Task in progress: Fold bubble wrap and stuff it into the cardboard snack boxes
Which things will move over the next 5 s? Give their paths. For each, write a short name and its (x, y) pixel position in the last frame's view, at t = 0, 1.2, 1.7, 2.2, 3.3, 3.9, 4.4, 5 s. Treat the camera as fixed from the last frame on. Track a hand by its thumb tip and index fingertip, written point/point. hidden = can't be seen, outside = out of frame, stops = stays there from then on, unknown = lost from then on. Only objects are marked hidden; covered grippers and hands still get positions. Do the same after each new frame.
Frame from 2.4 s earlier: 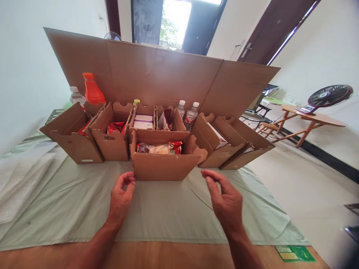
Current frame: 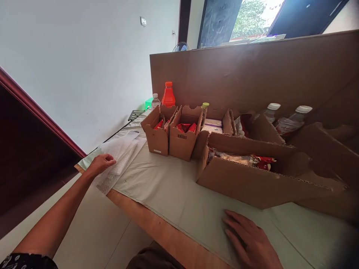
bubble wrap sheet: (117, 161) (224, 240) (218, 235) (222, 237) outside (245, 255) (241, 250) (242, 251)
left hand: (115, 159)/(112, 160) (210, 254)/(214, 249) (187, 237)/(200, 223) (187, 246)/(204, 240) (208, 233)/(233, 236) outside (222, 258)/(232, 244) outside
right hand: (229, 228)/(223, 220) outside/(321, 266) (245, 263)/(237, 239) outside/(248, 265) outside outside outside outside

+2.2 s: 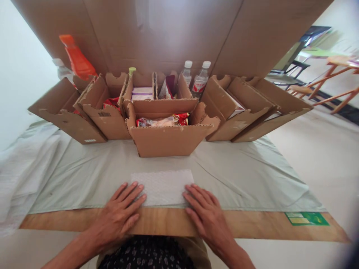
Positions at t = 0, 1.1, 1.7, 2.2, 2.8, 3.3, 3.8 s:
bubble wrap sheet: (163, 188) (181, 205) (174, 193) stops
left hand: (137, 212)/(149, 198) (149, 192)/(166, 184) (163, 219)/(169, 220) (162, 203)/(167, 190) (166, 214)/(173, 213) (162, 200)/(167, 197) (161, 197)/(166, 198)
right hand: (187, 206)/(179, 196) (181, 259)/(177, 238) (194, 234)/(191, 216) (189, 216)/(182, 206) (189, 210)/(180, 209) (187, 214)/(179, 210) (188, 204)/(182, 195)

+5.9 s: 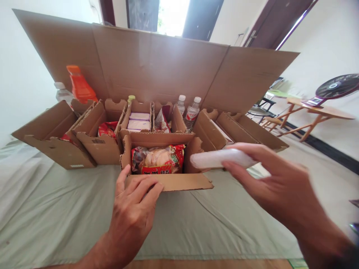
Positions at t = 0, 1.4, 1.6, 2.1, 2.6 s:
cardboard box with red snack bag: (163, 163) (164, 156) (169, 165) (165, 183) (152, 198)
bubble wrap sheet: (222, 158) (218, 181) stops
left hand: (152, 189)/(164, 187) (139, 193)/(131, 161) (141, 202)/(132, 170) (142, 226)/(125, 188) (130, 260)/(117, 223)
right hand: (218, 155)/(214, 148) (198, 185)/(200, 178) (206, 193)/(207, 186) (205, 215)/(203, 201) (193, 213)/(192, 182)

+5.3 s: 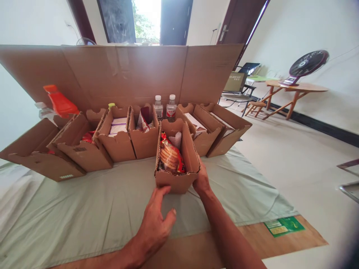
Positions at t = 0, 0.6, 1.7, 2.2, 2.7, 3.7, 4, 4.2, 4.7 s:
cardboard box with red snack bag: (176, 158) (170, 137) (177, 118) stops
cardboard box with white and maroon pouch: (144, 132) (144, 132) (140, 132) (147, 172) (174, 209) (133, 168) stops
left hand: (170, 210)/(171, 190) (179, 174)/(178, 158) (160, 223)/(167, 213) (123, 201)/(118, 187) (133, 215)/(126, 193) (86, 222)/(92, 206) outside outside outside
right hand: (195, 155)/(185, 146) (192, 161)/(189, 155) (144, 139)/(140, 129) (169, 201)/(161, 197) unknown

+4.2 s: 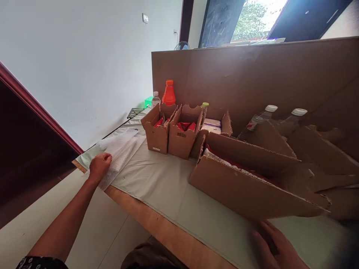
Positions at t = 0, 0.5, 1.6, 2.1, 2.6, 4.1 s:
bubble wrap sheet: (117, 158) (134, 168) outside outside outside (216, 253)
left hand: (114, 155)/(113, 158) (122, 178)/(123, 180) outside/(150, 256) (192, 230)/(182, 223) (197, 228)/(203, 223) (168, 260)/(189, 247)
right hand: (256, 230)/(254, 221) (273, 260)/(267, 247) outside outside outside outside

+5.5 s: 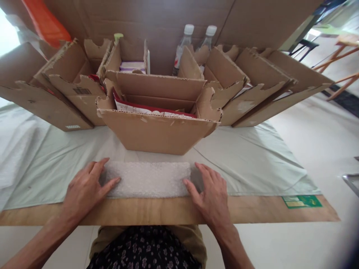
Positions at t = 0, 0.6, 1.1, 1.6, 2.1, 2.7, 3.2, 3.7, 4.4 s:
bubble wrap sheet: (148, 179) (137, 207) (142, 214) (134, 183) (133, 184) (130, 190) (127, 190) (128, 192) (136, 209)
left hand: (114, 174)/(109, 163) (116, 162)/(117, 162) (126, 222)/(137, 202) (121, 202)/(128, 191) (122, 205)/(126, 201) (117, 203)/(124, 197) (120, 212)/(125, 204) (123, 187)/(124, 182) (136, 207)/(145, 206)
right hand: (186, 177)/(192, 163) (165, 233)/(164, 204) (154, 261)/(145, 247) (147, 202)/(152, 174) (154, 206)/(140, 201) (151, 207)/(139, 206) (142, 204)/(129, 203) (140, 194)/(136, 187) (150, 209)/(134, 193)

